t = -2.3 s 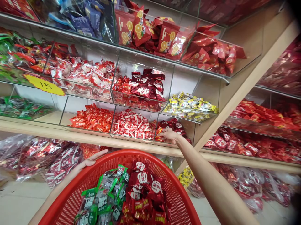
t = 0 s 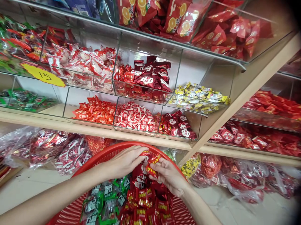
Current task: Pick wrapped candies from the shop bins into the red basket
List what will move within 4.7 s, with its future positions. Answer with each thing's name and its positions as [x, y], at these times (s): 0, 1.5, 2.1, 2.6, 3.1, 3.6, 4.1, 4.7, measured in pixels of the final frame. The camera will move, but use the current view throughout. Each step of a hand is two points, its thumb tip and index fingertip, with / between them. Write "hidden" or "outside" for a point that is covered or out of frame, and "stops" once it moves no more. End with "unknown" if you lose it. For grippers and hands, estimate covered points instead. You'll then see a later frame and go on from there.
red candy with yellow lettering: [151, 164] [157, 168] [162, 188] [157, 179] [155, 177] [156, 173] [156, 175] [164, 182]
left hand: [145, 159]/[150, 156] [146, 173]/[157, 163] [154, 190]/[166, 180] [151, 181]/[162, 169] [149, 186]/[161, 171] [148, 177]/[155, 168] [148, 174]/[156, 166] [153, 182]/[164, 174]
right hand: [152, 165]/[150, 160] [155, 167]/[152, 164] [167, 199]/[158, 197] [158, 194]/[149, 176] [152, 181]/[149, 183] [149, 180]/[148, 166] [151, 183]/[145, 171] [156, 190]/[151, 184]

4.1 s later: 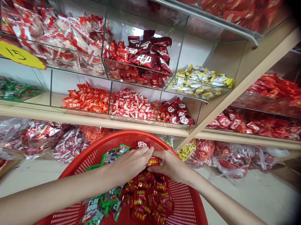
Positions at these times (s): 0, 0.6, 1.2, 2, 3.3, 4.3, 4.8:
red candy with yellow lettering: [154, 161] [162, 167] hidden hidden hidden hidden hidden
left hand: [147, 161]/[155, 152] [151, 168]/[163, 160] [128, 146]/[134, 138] [123, 146]/[128, 137] [112, 146]/[117, 136] [108, 144]/[113, 129] [108, 145]/[112, 131]
right hand: [150, 169]/[143, 158] [155, 175]/[149, 170] [176, 186]/[172, 188] [171, 188]/[172, 186] [160, 211]/[159, 219] [153, 181]/[163, 176] [165, 113]/[165, 112]

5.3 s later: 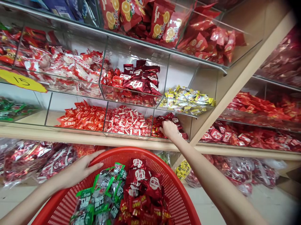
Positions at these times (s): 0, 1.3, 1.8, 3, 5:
right hand: [161, 127]/[163, 126] [165, 139]/[163, 129] [161, 135]/[159, 133] [154, 133]/[155, 131] [146, 131]/[151, 133]

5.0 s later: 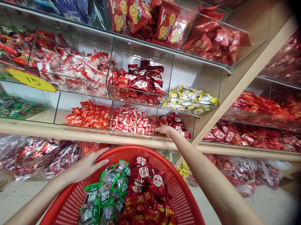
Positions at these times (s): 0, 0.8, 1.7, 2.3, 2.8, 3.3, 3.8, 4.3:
small red wrapped candy: hidden [168, 124] [159, 180] [160, 198] hidden hidden hidden hidden
left hand: [108, 161]/[110, 148] [108, 157]/[109, 144] [135, 193]/[138, 185] [152, 213]/[163, 197] [160, 207]/[158, 195] [160, 206]/[160, 195] [160, 210]/[161, 205] [161, 211]/[161, 200]
right hand: [149, 130]/[154, 132] [168, 126]/[170, 130] [162, 187]/[162, 186] [160, 211]/[160, 208] [161, 202]/[155, 199] [164, 198]/[161, 198] [180, 187]/[175, 181] [179, 183]/[183, 190]

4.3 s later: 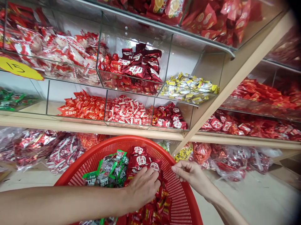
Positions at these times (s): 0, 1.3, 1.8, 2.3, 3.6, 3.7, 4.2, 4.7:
red candy with yellow lettering: hidden hidden hidden hidden [162, 113] [160, 113] [162, 122] [146, 149]
left hand: [155, 194]/[156, 185] [106, 145]/[106, 140] [107, 146]/[107, 141] [108, 146]/[108, 141] [119, 140]/[121, 137] [126, 140]/[129, 137] [153, 127]/[152, 113] [146, 152]/[143, 150]
right hand: [173, 169]/[177, 176] [153, 119]/[154, 111] [155, 117]/[153, 112] [156, 114]/[153, 112] [163, 113]/[164, 109] [162, 113]/[163, 110] [164, 121]/[164, 116] [151, 153]/[148, 147]

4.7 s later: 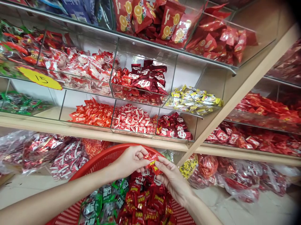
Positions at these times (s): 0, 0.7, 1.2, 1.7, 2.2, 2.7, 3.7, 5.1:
red candy with yellow lettering: [151, 159] [144, 169] [138, 166] [144, 175] [142, 179] [141, 170] [129, 158] [148, 177]
red candy with yellow lettering: [156, 169] [151, 176] [149, 177] [148, 188] [150, 193] [152, 183] [174, 201] hidden
left hand: [152, 162]/[148, 159] [139, 166]/[140, 164] [131, 164]/[132, 165] [141, 170]/[140, 171] [141, 174]/[138, 176] [138, 167]/[139, 169] [125, 158]/[128, 151] [146, 173]/[147, 175]
right hand: [157, 164]/[154, 157] [154, 173]/[151, 164] [155, 181]/[151, 171] [152, 189]/[149, 177] [153, 202]/[149, 176] [153, 193]/[150, 169] [176, 203]/[172, 198] [157, 195]/[153, 178]

